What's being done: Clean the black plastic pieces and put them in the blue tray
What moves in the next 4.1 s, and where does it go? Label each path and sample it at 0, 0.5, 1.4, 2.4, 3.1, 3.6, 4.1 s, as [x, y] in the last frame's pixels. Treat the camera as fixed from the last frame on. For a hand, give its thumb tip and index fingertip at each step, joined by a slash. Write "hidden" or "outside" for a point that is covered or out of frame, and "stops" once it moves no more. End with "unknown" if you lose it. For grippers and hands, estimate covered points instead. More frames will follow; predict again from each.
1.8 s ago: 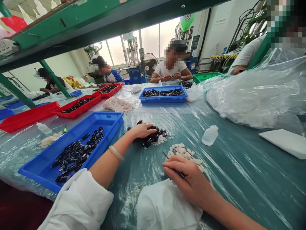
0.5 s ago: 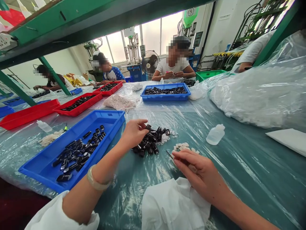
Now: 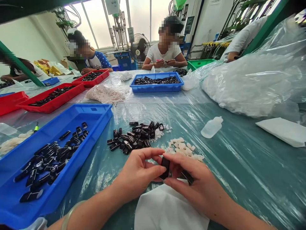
translucent squeeze bottle: [211, 127] [211, 127] [212, 126] [184, 158] [183, 162] [182, 164] [183, 166]
thin metal tweezers: [185, 174] [181, 170] [167, 162] stops
black plastic piece: [165, 167] [165, 169] [164, 167] [172, 180] [174, 183] stops
left hand: [169, 165]/[167, 153] [164, 158]/[170, 162] [170, 168]/[168, 162] [177, 191]/[183, 175] [177, 192]/[184, 178] [177, 193]/[185, 180] [178, 197]/[183, 186]
right hand: [169, 176]/[161, 160] [171, 176]/[159, 157] [201, 128]/[209, 118] [201, 149]/[180, 145] [196, 151]/[179, 151] stops

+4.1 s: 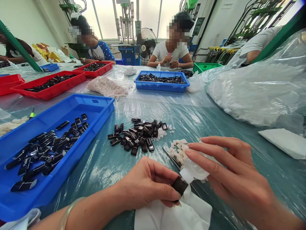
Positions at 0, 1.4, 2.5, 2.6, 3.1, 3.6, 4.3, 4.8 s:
translucent squeeze bottle: [194, 169] [198, 174] [198, 175] [198, 175] [194, 173] [196, 173] [196, 166] [216, 130]
black plastic piece: [180, 187] [181, 190] [181, 191] [181, 191] [182, 193] [182, 192] [179, 186] [168, 163]
left hand: [184, 201]/[189, 189] [185, 201]/[191, 189] [185, 202]/[192, 191] [186, 201]/[193, 189] [185, 204]/[190, 196] [186, 205]/[193, 195] [186, 197]/[188, 186] [180, 171]/[177, 163]
right hand: [204, 155]/[188, 154] [206, 158]/[191, 158] [208, 167]/[188, 163] [208, 166]/[188, 163] [200, 161]/[186, 158] [205, 158]/[188, 158] [205, 155]/[187, 154] [206, 133]/[206, 133]

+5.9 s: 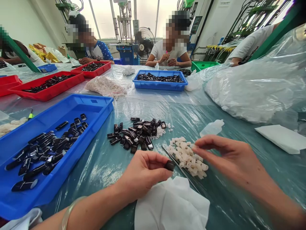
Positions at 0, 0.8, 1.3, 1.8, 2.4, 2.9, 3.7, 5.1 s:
black plastic piece: [170, 165] [170, 172] [171, 177] [170, 175] [169, 171] [169, 173] [172, 173] [174, 176]
left hand: [177, 175]/[176, 167] [176, 180]/[180, 175] [171, 182]/[180, 186] [171, 183]/[182, 185] [172, 182]/[173, 180] [172, 183]/[174, 179] [178, 184]/[179, 179] [179, 187]/[181, 180]
right hand: [193, 147]/[196, 150] [180, 172]/[175, 177] [181, 175]/[177, 185] [179, 174]/[175, 185] [173, 146]/[169, 150] [153, 138]/[157, 139] [176, 166]/[177, 168] [181, 172]/[180, 173]

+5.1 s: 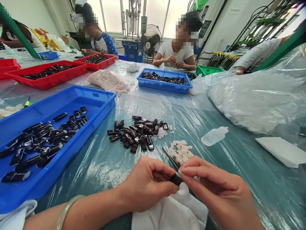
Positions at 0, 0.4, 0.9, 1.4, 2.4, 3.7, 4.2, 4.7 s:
black plastic piece: [176, 180] [176, 179] [177, 179] [176, 176] [174, 180] [170, 183] [61, 142] hidden
left hand: [181, 192]/[183, 184] [182, 189]/[184, 184] [182, 189]/[185, 183] [179, 185]/[183, 181] [180, 192]/[184, 186] [177, 182]/[173, 182] [67, 142]/[77, 140] [123, 151]/[126, 157]
right hand: [184, 176]/[184, 179] [186, 181]/[183, 182] [187, 183]/[181, 183] [182, 182]/[179, 177] [183, 184]/[178, 181] unknown

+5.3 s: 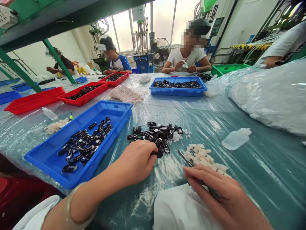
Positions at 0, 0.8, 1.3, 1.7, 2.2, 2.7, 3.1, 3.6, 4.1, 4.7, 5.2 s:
translucent squeeze bottle: [236, 139] [236, 139] [236, 139] [236, 139] [223, 149] [212, 166] [214, 168] [214, 170] [215, 171] stops
black plastic piece: [158, 154] [184, 177] [185, 169] [185, 168] [191, 173] [194, 180] [195, 182] [197, 184] [197, 184] [197, 186] [197, 188]
left hand: [155, 155]/[159, 160] [191, 164]/[185, 172] [193, 167]/[190, 175] [194, 169]/[191, 175] [200, 186]/[199, 187] [202, 192]/[201, 196] [203, 194]/[201, 200] [203, 196]/[201, 201] [203, 197]/[204, 203] [202, 197]/[201, 203] [203, 200]/[203, 202]
right hand: [191, 181]/[179, 171] [183, 185]/[182, 183] [190, 177]/[188, 178] [227, 138]/[248, 127] [220, 152]/[214, 136] [231, 159]/[207, 151] [228, 161]/[204, 155] [227, 162]/[203, 156] [226, 163]/[203, 158] [228, 163]/[205, 161] [220, 165]/[204, 162]

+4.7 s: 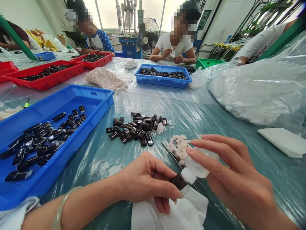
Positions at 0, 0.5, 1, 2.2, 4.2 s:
translucent squeeze bottle: [197, 165] [198, 166] [198, 167] [196, 164] [214, 129]
black plastic piece: [179, 183] [179, 184] [178, 183] [180, 185] [173, 173]
left hand: [183, 194]/[182, 199] [184, 196]/[184, 198] [184, 197]/[185, 198] [186, 199]/[180, 203] [186, 188]/[182, 183]
right hand: [210, 155]/[188, 154] [203, 158]/[187, 156] [207, 160]/[188, 158] [206, 155]/[188, 153] [207, 131]/[219, 121]

